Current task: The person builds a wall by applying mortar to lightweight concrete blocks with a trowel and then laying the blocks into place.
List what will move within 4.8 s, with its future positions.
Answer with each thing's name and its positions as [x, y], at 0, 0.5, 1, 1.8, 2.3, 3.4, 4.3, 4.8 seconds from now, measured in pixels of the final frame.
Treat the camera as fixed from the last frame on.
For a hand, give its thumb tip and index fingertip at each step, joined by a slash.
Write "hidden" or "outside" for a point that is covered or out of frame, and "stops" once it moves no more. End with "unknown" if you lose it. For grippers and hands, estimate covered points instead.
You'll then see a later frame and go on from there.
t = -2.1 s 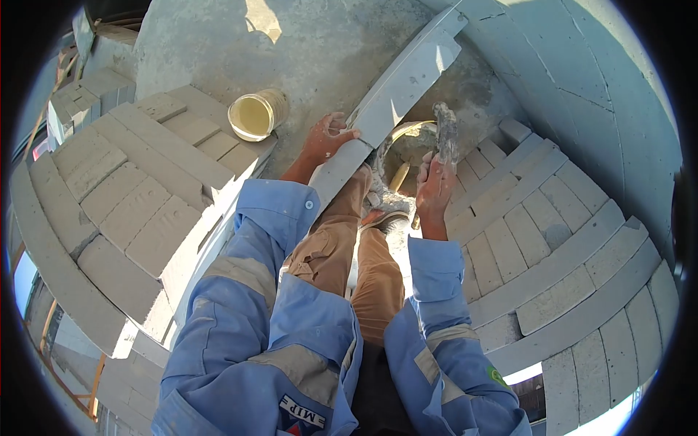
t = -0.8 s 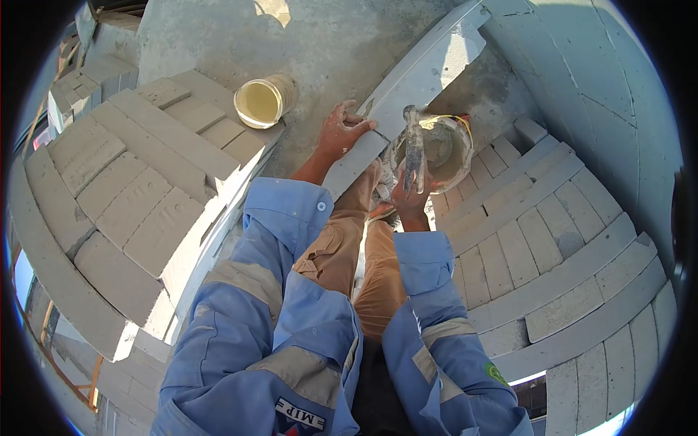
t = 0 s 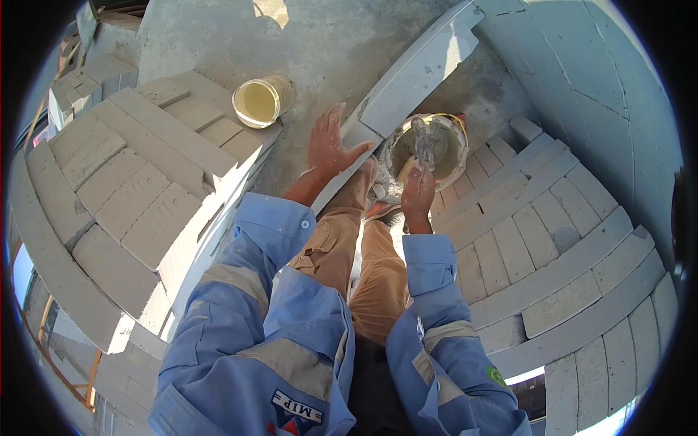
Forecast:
claw hammer: [423, 148] [437, 141] [401, 125] [421, 128] [519, 38] [497, 25] [480, 28] [481, 25]
left hand: [371, 142]/[341, 106] [377, 130]/[353, 124] stops
right hand: [413, 165]/[408, 168] [419, 157]/[418, 157] [398, 143]/[397, 150] [423, 139]/[420, 144] [527, 57]/[536, 57] [497, 37]/[504, 45] [488, 32]/[489, 41] [488, 35]/[488, 41]

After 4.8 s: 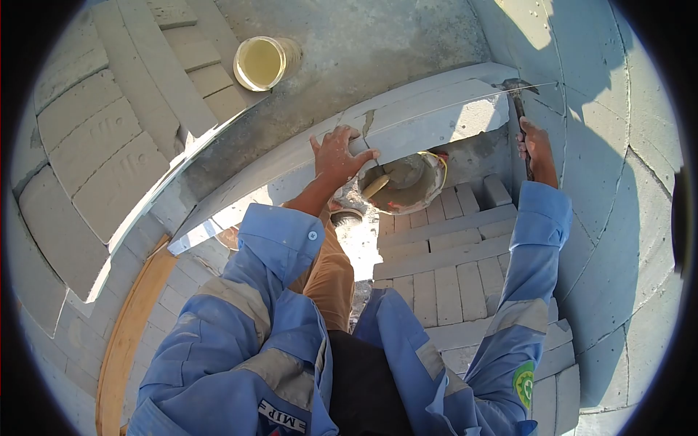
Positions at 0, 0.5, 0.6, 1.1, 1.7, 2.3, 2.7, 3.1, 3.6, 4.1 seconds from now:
claw hammer: [519, 106] [520, 109] [515, 111] [517, 115] [448, 150] [462, 153] [530, 120] [513, 109] stops
right hand: [520, 119]/[516, 121] [517, 120]/[512, 123] [515, 121]/[510, 125] [513, 123]/[506, 127] [455, 147]/[446, 146] [463, 154]/[454, 157] [526, 130]/[518, 135] [513, 121]/[507, 124] [516, 122]/[509, 126] [512, 116]/[503, 119]

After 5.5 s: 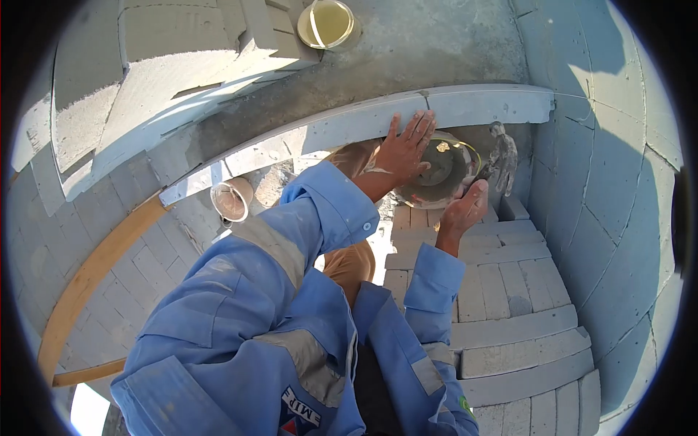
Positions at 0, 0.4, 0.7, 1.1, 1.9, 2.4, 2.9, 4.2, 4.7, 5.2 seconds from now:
claw hammer: [497, 161] [469, 127] [487, 142] [474, 144] [463, 146] [507, 171] [519, 162] [558, 190] [519, 124] [571, 142]
left hand: [429, 166]/[432, 123] [422, 158]/[433, 122] [421, 154]/[433, 123] [421, 164]/[433, 125] [426, 164]/[433, 122] [458, 152]/[468, 111] [468, 141]/[501, 117] [467, 135]/[493, 114] stops
right hand: [481, 179]/[459, 183] [458, 147]/[450, 153] [466, 158]/[450, 166] [457, 158]/[447, 164] [458, 158]/[450, 167] [500, 175]/[487, 173] [517, 159]/[509, 152] [546, 181]/[532, 171] [512, 139]/[506, 144] [574, 146]/[560, 148]

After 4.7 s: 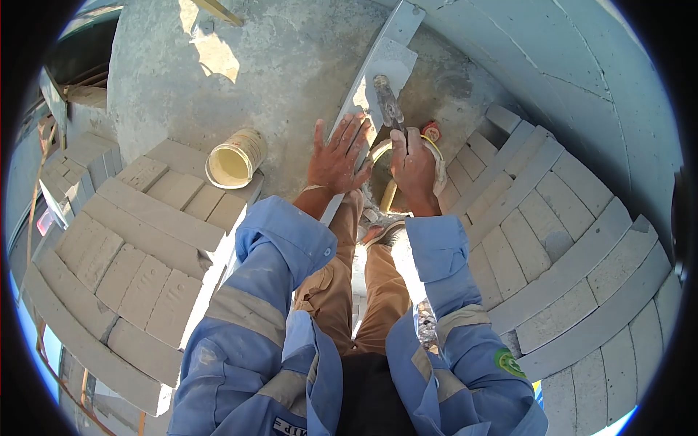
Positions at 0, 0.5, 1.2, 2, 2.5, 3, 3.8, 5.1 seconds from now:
claw hammer: [389, 109] [459, 40] [422, 39] [449, 117] [418, 137] [406, 162] [363, 190] [380, 203]
left hand: [369, 162]/[366, 124] [367, 162]/[367, 125] [365, 162]/[367, 127] [368, 162]/[370, 126] [367, 161]/[369, 126] [362, 163]/[337, 124] [333, 181]/[294, 173] [328, 178]/[316, 178]
right hand: [396, 136]/[402, 138] [464, 44]/[458, 57] [429, 39]/[430, 55] [426, 140]/[423, 143] [400, 163]/[403, 150] [403, 190]/[400, 193] [368, 216]/[372, 214] [391, 195]/[375, 209]

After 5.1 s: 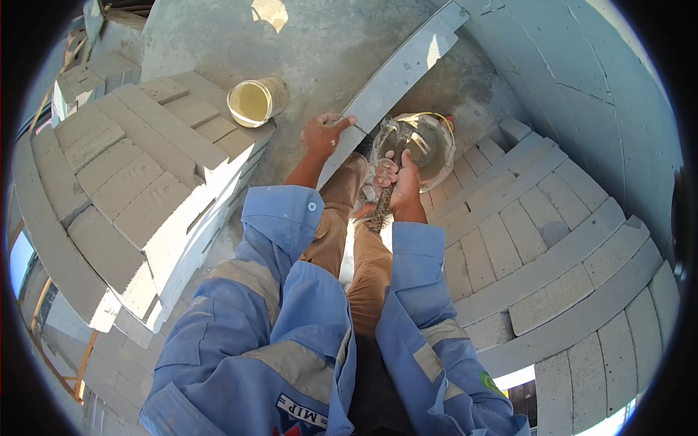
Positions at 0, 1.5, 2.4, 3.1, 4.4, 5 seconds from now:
claw hammer: [397, 153] [448, 352] [517, 360] [509, 379] hidden hidden
long machete-like blade: hidden hidden hidden [306, 315] [331, 229] [338, 252]
left hand: [352, 120]/[339, 121] [333, 208]/[306, 177] [314, 320]/[311, 310] [300, 353]/[300, 346] [320, 326]/[322, 324] [315, 318]/[316, 314]
right hand: [408, 148]/[391, 156] [434, 389]/[435, 378] [487, 385]/[508, 382] [470, 399]/[493, 398] [368, 236]/[364, 230] [344, 280]/[351, 281]

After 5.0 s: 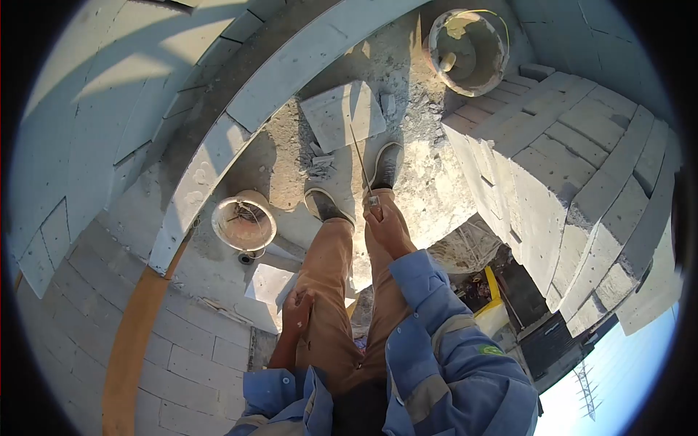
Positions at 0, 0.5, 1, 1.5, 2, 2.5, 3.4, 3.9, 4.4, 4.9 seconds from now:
long machete-like blade: [361, 163] [490, 115] [541, 19] outside outside outside outside stops
left hand: [310, 292]/[307, 288] [280, 270]/[275, 265] [483, 2]/outside outside stops
right hand: [368, 214]/[376, 217] [461, 166]/[457, 173] [538, 25]/[525, 28] outside outside outside outside outside outside outside

